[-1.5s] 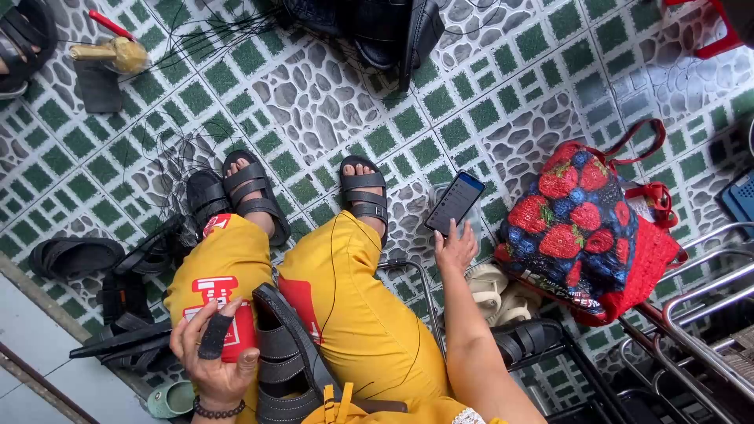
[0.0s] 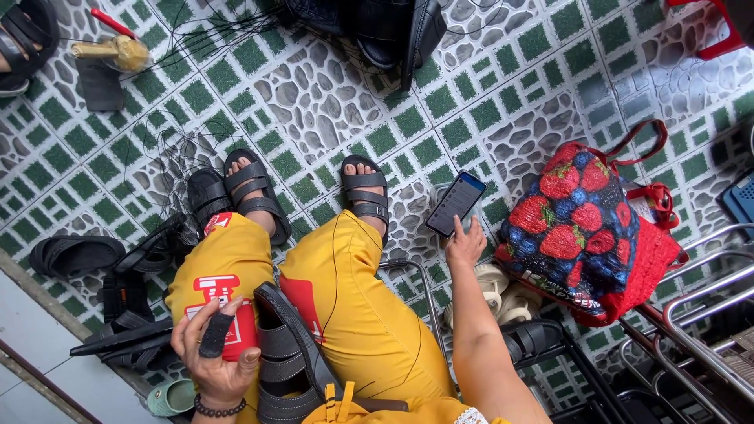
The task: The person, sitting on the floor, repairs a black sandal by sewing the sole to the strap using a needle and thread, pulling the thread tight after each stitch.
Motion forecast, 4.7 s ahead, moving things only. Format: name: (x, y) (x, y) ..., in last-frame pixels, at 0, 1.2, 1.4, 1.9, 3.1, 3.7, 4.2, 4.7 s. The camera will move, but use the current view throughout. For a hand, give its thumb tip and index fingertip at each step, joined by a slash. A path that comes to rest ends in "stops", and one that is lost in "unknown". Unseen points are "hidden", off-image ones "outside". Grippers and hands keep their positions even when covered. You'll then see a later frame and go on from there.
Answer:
black three-strap sandal: (290, 357) (290, 357) (290, 357) (290, 357) (290, 357) (290, 357) (270, 410) (290, 392)
dark-handled sewing awl: (378, 404) (378, 404) (378, 404) (378, 404) (378, 404) (378, 404) (392, 383) (403, 375)
left hand: (255, 349)/(237, 306) (258, 348)/(237, 305) (259, 348)/(236, 306) (258, 348)/(237, 306) (258, 348)/(238, 307) (240, 387)/(231, 346) outside outside
right hand: (460, 244)/(457, 216) (451, 242)/(454, 220) (451, 243)/(454, 219) (452, 243)/(453, 217) (467, 219)/(480, 189) (448, 272)/(473, 246) outside outside/(326, 405)

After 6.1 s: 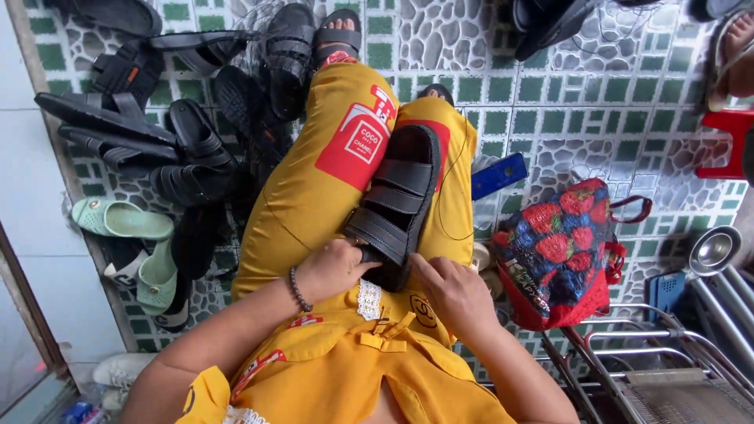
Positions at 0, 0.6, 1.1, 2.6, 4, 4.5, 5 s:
dark-handled sewing awl: (431, 280) (466, 297) (479, 306) (425, 285) hidden (421, 271) (417, 273)
black sewing thread: (441, 218) (441, 222) (436, 260) (381, 296) hidden hidden hidden
left hand: (380, 268)/(359, 281) (373, 296)/(364, 302) (376, 243)/(362, 247) (358, 314)/(360, 320) (383, 258)/(374, 260) (361, 302)/(361, 275) (377, 271)/(361, 276)
right hand: (421, 276)/(416, 258) (432, 299)/(449, 270) (458, 298)/(469, 287) (400, 286)/(397, 289) (391, 264)/(401, 262) (396, 272)/(401, 260) (394, 276)/(401, 257)

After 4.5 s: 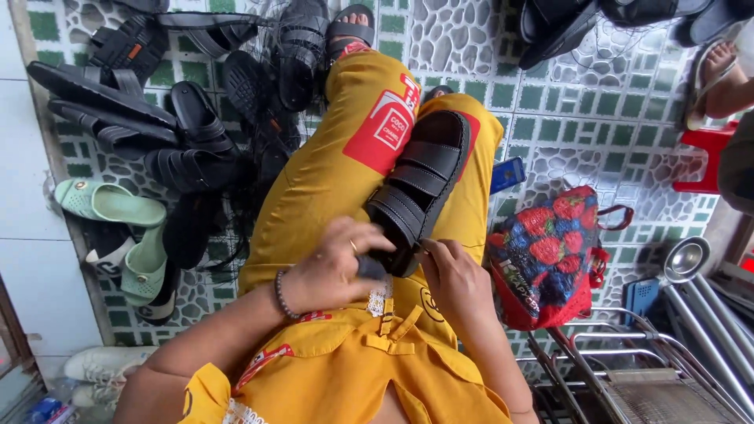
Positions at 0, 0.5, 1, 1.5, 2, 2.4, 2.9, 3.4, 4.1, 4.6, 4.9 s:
dark-handled sewing awl: (434, 261) (437, 262) (501, 304) (492, 288) (617, 373) (470, 280) (439, 268) (441, 266) (443, 263) (458, 263) (453, 256)
black sewing thread: hidden hidden (462, 249) (460, 249) (320, 216) (452, 258) (404, 281) hidden hidden hidden hidden
left hand: (387, 285)/(389, 258) (398, 257)/(381, 262) (395, 294)/(393, 288) (396, 234)/(386, 236) (170, 166)/(171, 160) (368, 233)/(349, 231) (395, 280)/(395, 288) (353, 197)/(346, 148) (424, 207)/(417, 205) (435, 197)/(430, 200) (434, 194)/(436, 196)
right hand: (421, 257)/(425, 246) (419, 261)/(425, 243) (481, 300)/(474, 279) (477, 272)/(488, 261) (670, 350)/(657, 352) (447, 264)/(462, 244) (417, 253)/(412, 259) (520, 274)/(504, 267) (437, 267)/(427, 242) (446, 271)/(440, 245) (436, 257)/(433, 234)

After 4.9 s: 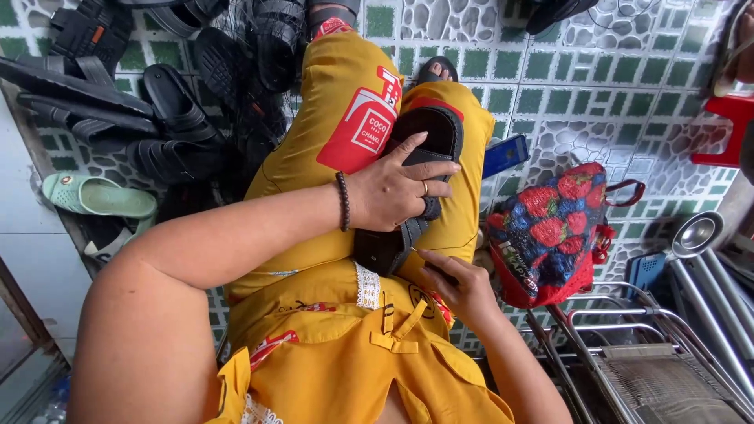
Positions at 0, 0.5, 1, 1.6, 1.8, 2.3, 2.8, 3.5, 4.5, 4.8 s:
black three-strap sandal: (412, 191) (400, 214) (390, 204) (392, 200) (393, 204) (389, 200) (395, 198) (385, 203) stops
dark-handled sewing awl: (438, 271) (433, 276) hidden hidden hidden (489, 290) (434, 285) hidden (418, 306) (417, 294)
black sewing thread: hidden hidden hidden hidden hidden (447, 253) (433, 251) (291, 223) (381, 309) hidden
left hand: (418, 207)/(420, 208) (392, 257)/(392, 201) (377, 288)/(364, 282) (375, 258)/(353, 267) (387, 263)/(355, 278) (386, 254)/(387, 237) (378, 261)/(364, 259) (168, 191)/(158, 192) (369, 302)/(376, 305) (344, 295)/(346, 299)
right hand: (421, 272)/(418, 249) (420, 279)/(413, 256) (403, 268)/(407, 259) (416, 270)/(415, 248) (442, 275)/(420, 249) (472, 298)/(471, 278) (412, 280)/(423, 263) (528, 329)/(551, 310) (398, 295)/(393, 307) (440, 245)/(432, 251)

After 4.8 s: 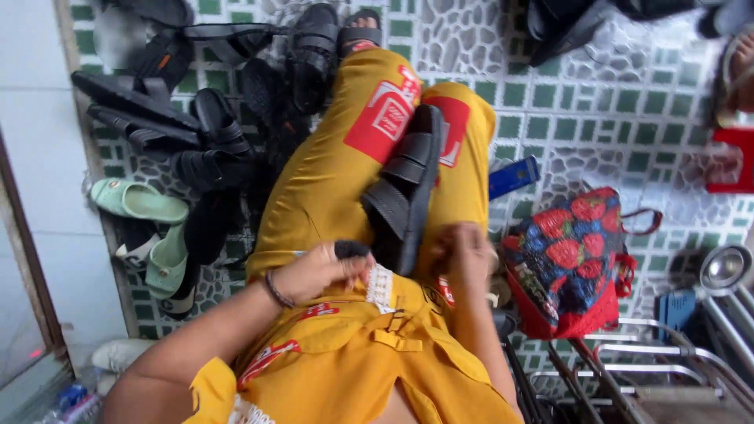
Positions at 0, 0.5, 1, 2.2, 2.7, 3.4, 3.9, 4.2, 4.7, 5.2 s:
dark-handled sewing awl: (433, 263) (431, 246) hidden hidden (487, 280) (589, 336) (651, 370) (580, 332) (446, 260) (442, 253)
black sewing thread: hidden hidden hidden hidden (453, 233) (439, 234) (317, 204) (449, 254) (410, 269) hidden
left hand: (364, 257)/(365, 264) (395, 244)/(396, 201) (407, 238)/(413, 195) (387, 242)/(378, 246) (391, 277)/(385, 274) (354, 208)/(351, 203) (211, 166)/(211, 151) (361, 225)/(343, 219) (399, 260)/(405, 269) (334, 194)/(321, 160)
right hand: (455, 227)/(448, 234) (429, 249)/(419, 228) (420, 241)/(422, 232) (425, 248)/(423, 232) (468, 274)/(465, 253) (442, 245)/(461, 225) (687, 344)/(671, 356) (477, 253)/(481, 240) (425, 246)/(419, 253) (517, 250)/(498, 245)

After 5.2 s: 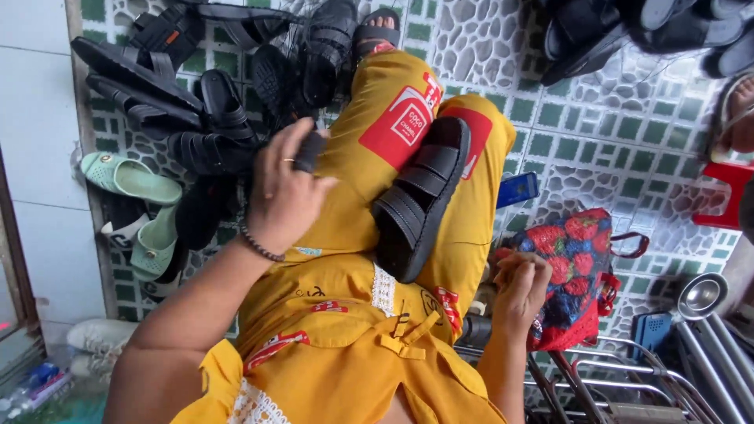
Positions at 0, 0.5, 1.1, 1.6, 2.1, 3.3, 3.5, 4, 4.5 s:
black three-strap sandal: (422, 198) (431, 195) (433, 191) (433, 186) (431, 190) (456, 199) (444, 195) (412, 195) (412, 196)
dark-handled sewing awl: (448, 259) (445, 252) (450, 248) (466, 254) (442, 246) (459, 263) (462, 266) hidden hidden
left hand: (347, 191)/(338, 156) (410, 246)/(414, 200) (419, 242)/(416, 200) (439, 229)/(413, 207) (421, 211)/(431, 190) (409, 248)/(394, 227) (374, 245)/(361, 240) (397, 229)/(382, 235) (403, 244)/(375, 253)
right hand: (523, 262)/(504, 256) (443, 256)/(434, 234) (452, 253)/(436, 232) (452, 258)/(445, 234) (435, 246)/(436, 231) (460, 258)/(459, 251) (447, 260)/(444, 246) (424, 249)/(432, 246) (438, 253)/(438, 239)

